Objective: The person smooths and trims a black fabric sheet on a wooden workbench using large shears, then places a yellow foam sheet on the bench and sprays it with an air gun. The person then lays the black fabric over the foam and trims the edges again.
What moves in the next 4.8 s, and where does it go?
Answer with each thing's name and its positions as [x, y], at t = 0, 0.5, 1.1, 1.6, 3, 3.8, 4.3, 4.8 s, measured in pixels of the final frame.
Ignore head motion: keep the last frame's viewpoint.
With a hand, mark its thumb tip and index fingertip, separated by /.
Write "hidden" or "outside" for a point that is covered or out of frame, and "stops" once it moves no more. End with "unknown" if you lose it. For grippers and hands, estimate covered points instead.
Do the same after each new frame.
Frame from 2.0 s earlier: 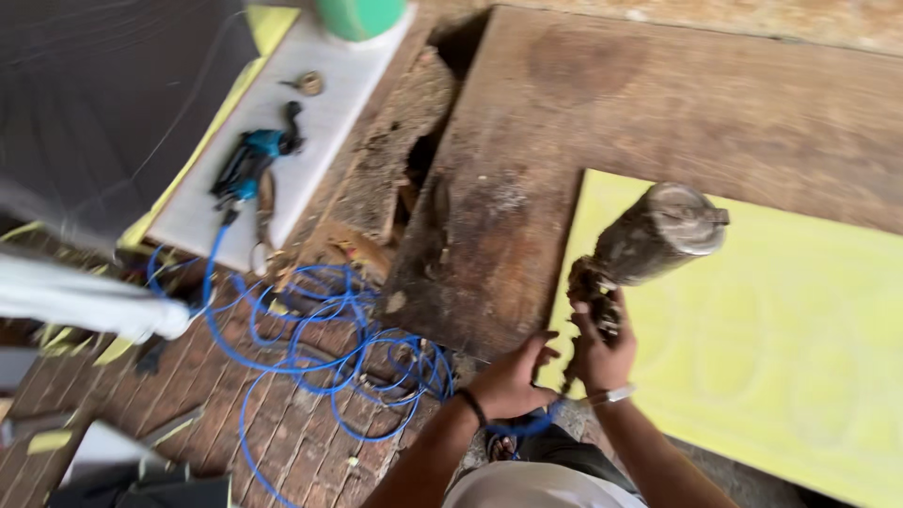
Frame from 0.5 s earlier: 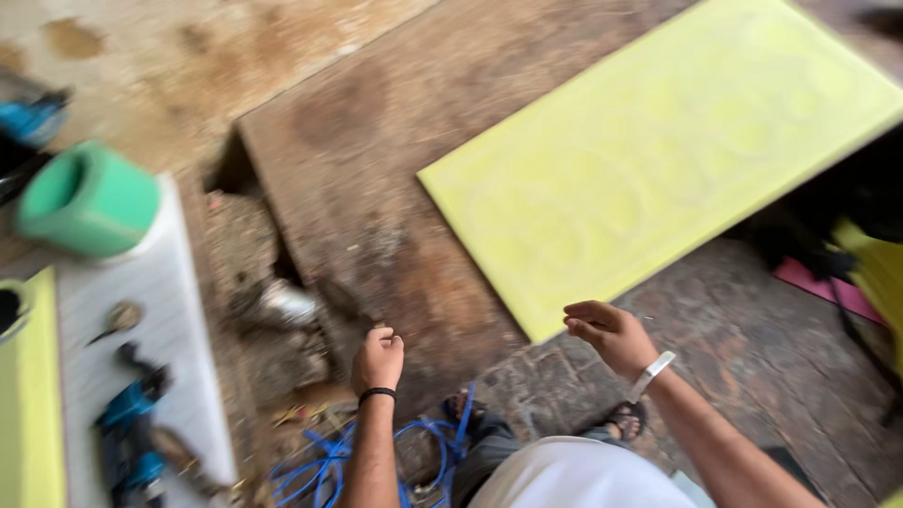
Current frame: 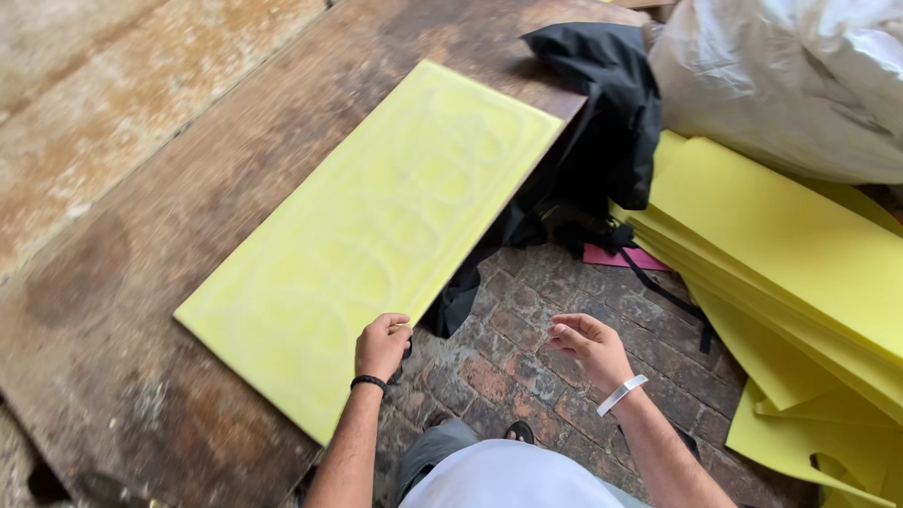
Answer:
black fabric sheet: [600, 106] [600, 106] [600, 106] [581, 81] [635, 197] [635, 169] [653, 156] [594, 197]
left hand: [408, 329]/[406, 319] [526, 223]/[528, 220] [531, 126]/[531, 127] [521, 142]/[517, 146] [634, 189]/[635, 177] [477, 259]/[474, 256] [494, 354]/[481, 338] [400, 483]/outside
right hand: [562, 328]/[555, 321] [619, 253]/[614, 250] [593, 148]/[588, 150] [557, 131]/[554, 130] [665, 128]/[634, 141] [709, 54]/[692, 62] outside [637, 1]/[617, 15]

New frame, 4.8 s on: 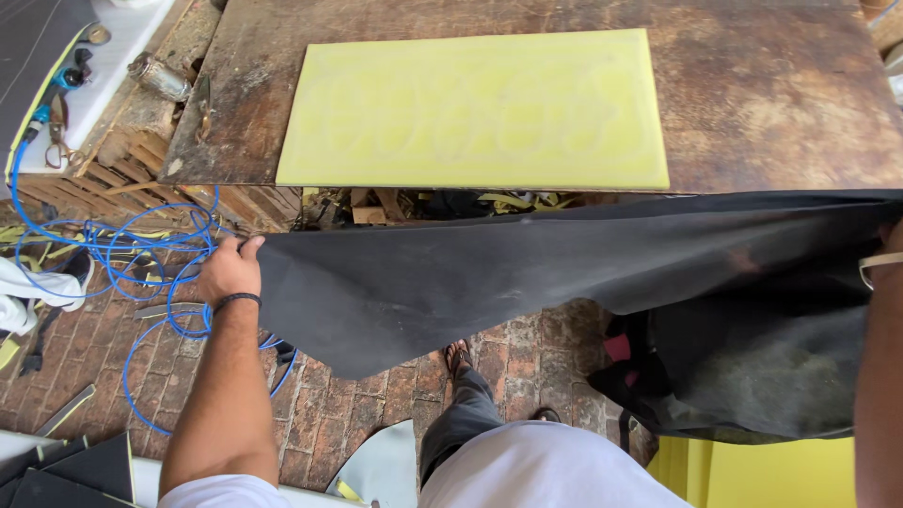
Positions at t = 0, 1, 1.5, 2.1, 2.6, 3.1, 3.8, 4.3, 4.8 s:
black fabric sheet: [578, 268] [422, 114] [438, 47] [396, 38] [353, 45] [338, 36] [316, 46] [334, 46] [322, 36]
left hand: [259, 237]/[242, 245] [185, 59]/[166, 58] [248, 11]/[230, 10] [275, 30]/[266, 31] [284, 31]/[279, 36] [289, 65]/[288, 79] [250, 152]/[248, 161] [262, 171]/[257, 179] [253, 171]/[251, 172]
right hand: outside/[879, 176] [685, 61]/[696, 78] unknown

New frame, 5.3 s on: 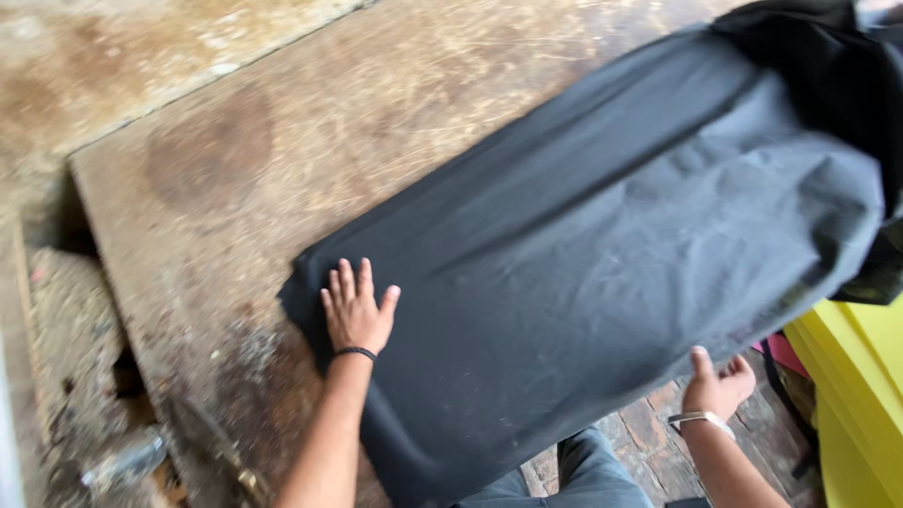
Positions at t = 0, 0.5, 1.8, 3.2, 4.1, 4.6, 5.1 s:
black fabric sheet: [607, 254] [634, 245] [698, 193] [758, 151] [734, 160] [711, 156] [746, 120]
left hand: [394, 288]/[360, 258] [425, 232]/[400, 200] [679, 338]/[687, 292] [525, 207]/[498, 183] [902, 187]/[877, 148] [696, 149]/[655, 126] [686, 149]/[644, 125]
right hand: [691, 340]/[726, 346] [711, 360]/[701, 352] outside/[894, 211] outside outside [785, 64]/[802, 8] outside

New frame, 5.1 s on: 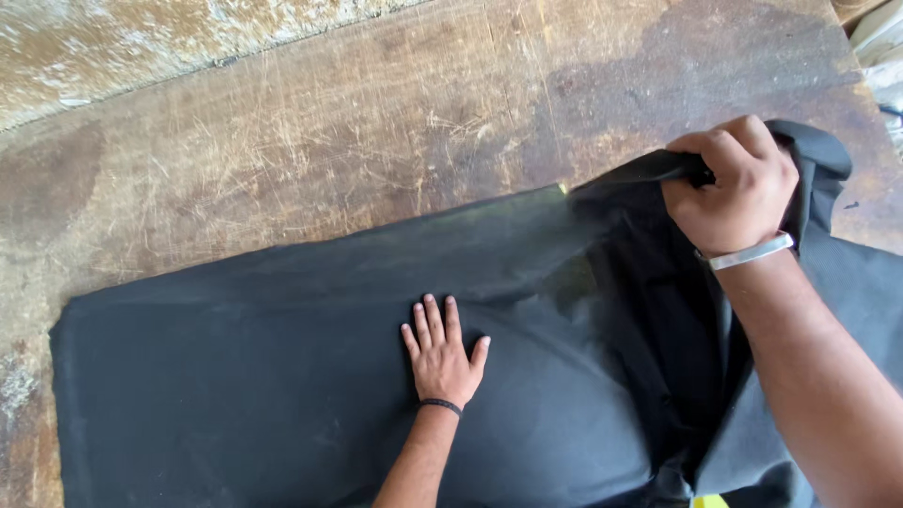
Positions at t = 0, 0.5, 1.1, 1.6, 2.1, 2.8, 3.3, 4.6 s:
black fabric sheet: [501, 346] [522, 323] [494, 315] [489, 319] [511, 321] [462, 408] [429, 401] [406, 414]
left hand: [483, 334]/[445, 294] [529, 281]/[518, 238] [484, 253]/[472, 213] [380, 247]/[351, 215] [384, 242]/[355, 211] outside outside outside
right hand: [689, 174]/[679, 152] [657, 144]/[656, 90] [509, 231]/[531, 185] [428, 298]/[438, 244] [547, 301]/[605, 269] [538, 464]/[569, 420] [445, 452]/[447, 398] [455, 471]/[471, 415]

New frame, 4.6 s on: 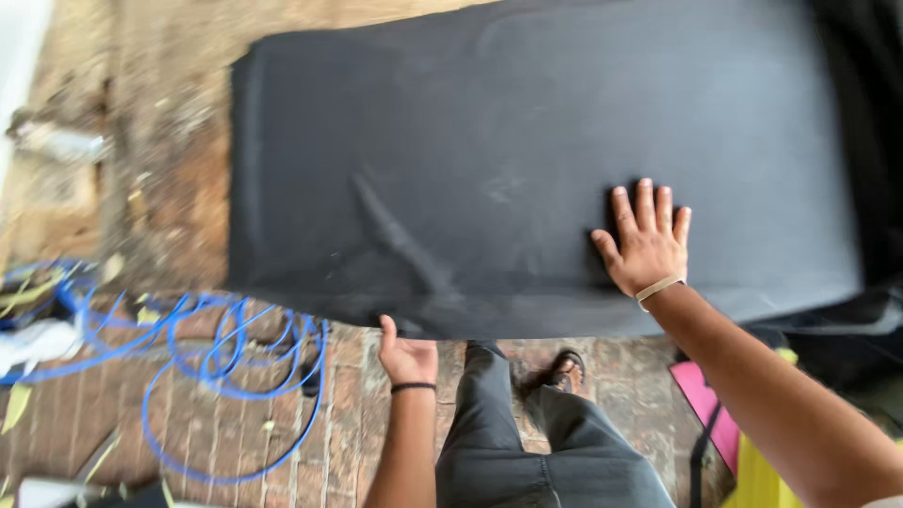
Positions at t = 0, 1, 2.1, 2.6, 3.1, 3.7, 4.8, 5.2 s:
black fabric sheet: [564, 169] [413, 197] [572, 194] stops
left hand: [381, 317]/[394, 296] [262, 380]/[269, 376] [275, 62]/[261, 29] [282, 61]/[263, 29] [509, 79]/[491, 35] [530, 70]/[514, 21] [347, 239]/[318, 206] [291, 241]/[253, 213]
right hand: [595, 233]/[622, 190] [249, 308]/[239, 264] [273, 68]/[288, 26] [434, 49]/outside [511, 57]/[527, 10] outside [394, 271]/[390, 227] [287, 256]/[291, 214]

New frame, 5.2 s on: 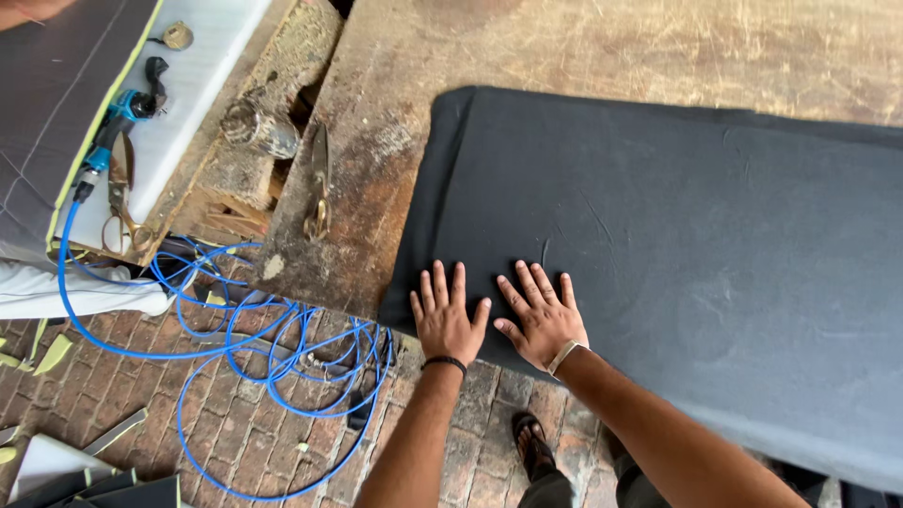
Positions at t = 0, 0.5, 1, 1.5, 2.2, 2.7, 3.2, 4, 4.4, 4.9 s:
black fabric sheet: [663, 268] [663, 268] [663, 268] [663, 268] [663, 268] [665, 300] [667, 307] [670, 310] [680, 316] [677, 309]
large metal shears: [319, 186] [319, 186] [319, 186] [319, 186] [355, 299] [383, 418] [378, 439] [387, 465] [404, 472] [419, 453]
left hand: [487, 300]/[459, 262] [495, 189]/[479, 150] [497, 191]/[476, 149] [349, 206]/[324, 169] [374, 280]/[384, 293] [396, 354]/[398, 340] [396, 351]/[394, 351] [395, 359]/[395, 331] [403, 359]/[405, 346] [399, 391]/[397, 351]
right hand: [495, 320]/[501, 276] [495, 169]/[502, 134] [476, 124]/[487, 93] [402, 293]/[420, 254] [333, 357]/[338, 343] [351, 454]/[366, 481] [360, 471]/[363, 506] outside outside outside

